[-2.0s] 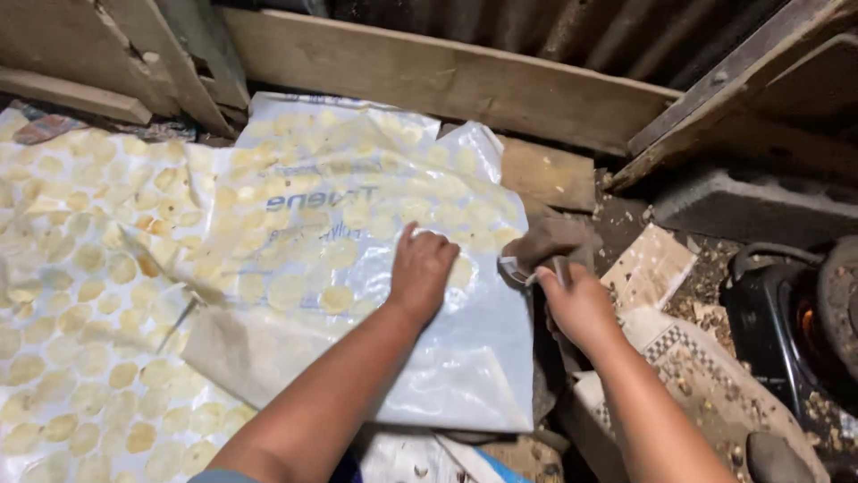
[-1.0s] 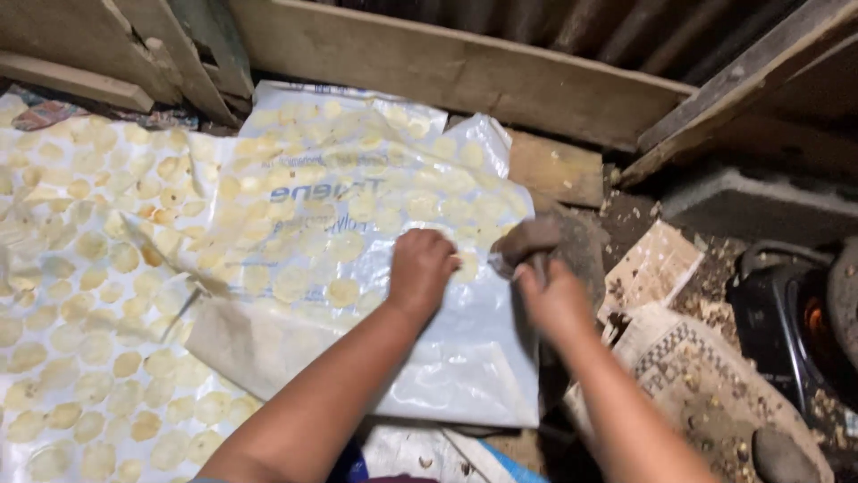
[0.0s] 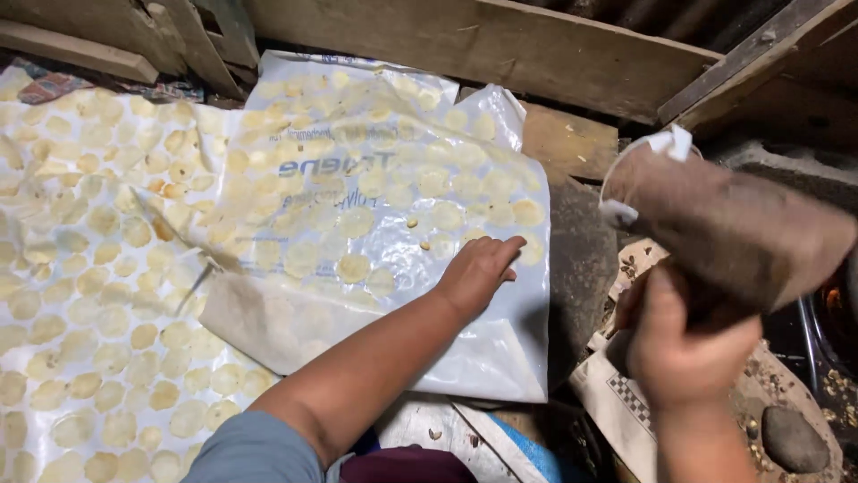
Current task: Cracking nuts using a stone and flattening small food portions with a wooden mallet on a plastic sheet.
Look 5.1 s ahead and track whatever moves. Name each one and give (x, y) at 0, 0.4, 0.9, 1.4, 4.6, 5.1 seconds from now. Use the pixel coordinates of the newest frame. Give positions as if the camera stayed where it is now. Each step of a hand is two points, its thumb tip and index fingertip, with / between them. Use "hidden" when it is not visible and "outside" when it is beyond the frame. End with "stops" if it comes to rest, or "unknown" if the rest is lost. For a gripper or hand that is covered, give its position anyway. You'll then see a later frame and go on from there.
wooden-handled mallet: (717, 239) (534, 248) (562, 238) (490, 266) (545, 272) (545, 272)
left hand: (508, 272)/(518, 243) (428, 245)/(428, 232) (464, 276)/(478, 259) (399, 255)/(403, 245) unknown
right hand: (643, 279)/(637, 291) (527, 277)/(547, 290) (542, 279)/(562, 291) (482, 303)/(508, 301) outside outside

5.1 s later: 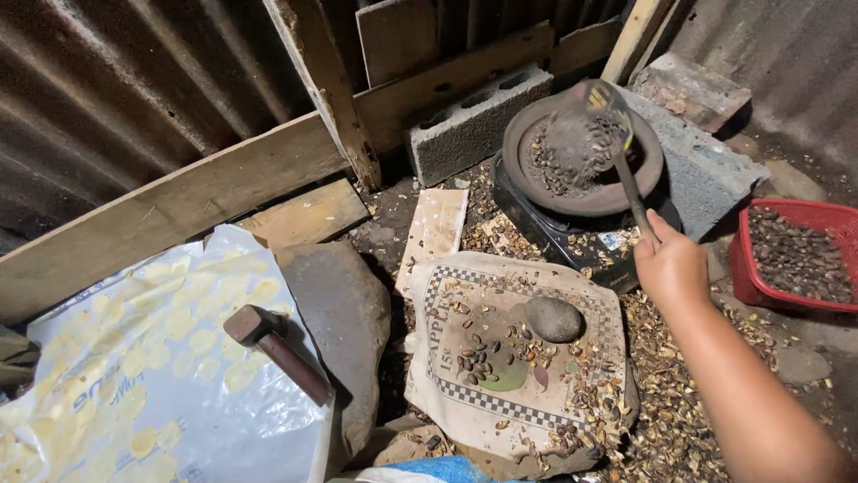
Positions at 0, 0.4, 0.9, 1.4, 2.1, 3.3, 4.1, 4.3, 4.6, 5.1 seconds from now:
perforated metal spatula with wooden handle: (617, 150) (624, 163) (611, 177) stops
rounded grey stone: (554, 319) (554, 319) (554, 319) (547, 315) (536, 334) (524, 333) (523, 325) (517, 334) (507, 337) (510, 337)
right hand: (651, 243)/(654, 218) (656, 238)/(657, 225) (519, 349)/(496, 331) (546, 338)/(532, 301) (530, 345)/(531, 308) (517, 348)/(518, 321) (520, 339)/(515, 312) (520, 357)/(510, 330) (504, 355)/(496, 325) (512, 355)/(511, 327)

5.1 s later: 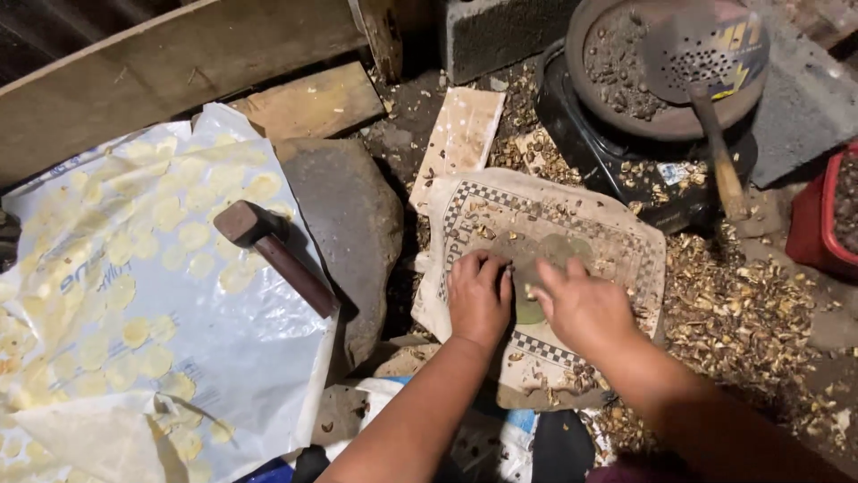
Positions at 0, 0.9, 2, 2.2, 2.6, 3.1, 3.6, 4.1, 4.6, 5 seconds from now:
rounded grey stone: (539, 272) (537, 261) (547, 267) (536, 276) (524, 266) (542, 265) (598, 257) (605, 264) stops
left hand: (508, 276)/(507, 266) (504, 276)/(502, 270) (509, 273)/(505, 267) (517, 271)/(512, 265) (501, 279)/(499, 261) (518, 283)/(512, 264) (492, 265)/(506, 257) (470, 269)/(471, 264) (518, 336)/(522, 330) (530, 336)/(527, 332)
right hand: (541, 293)/(543, 262) (527, 277)/(528, 246) (545, 286)/(537, 251) (533, 292)/(533, 259) (524, 286)/(520, 257) (528, 280)/(528, 255) (590, 286)/(590, 284) (543, 316)/(544, 307) (543, 307)/(543, 300) (522, 284)/(519, 274)

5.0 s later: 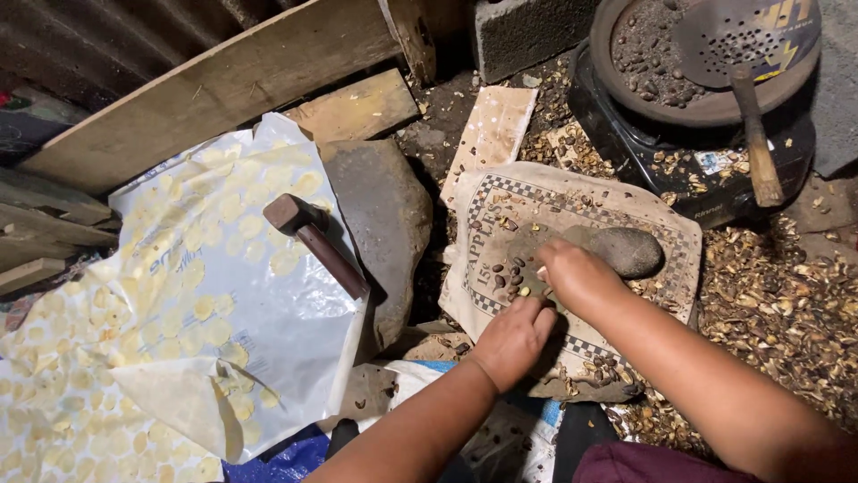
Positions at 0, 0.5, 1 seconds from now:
left hand: (547, 322)/(545, 319) (526, 337)/(531, 330) (494, 305)/(513, 301)
right hand: (547, 274)/(544, 265) (534, 294)/(528, 288) (559, 308)/(559, 305)

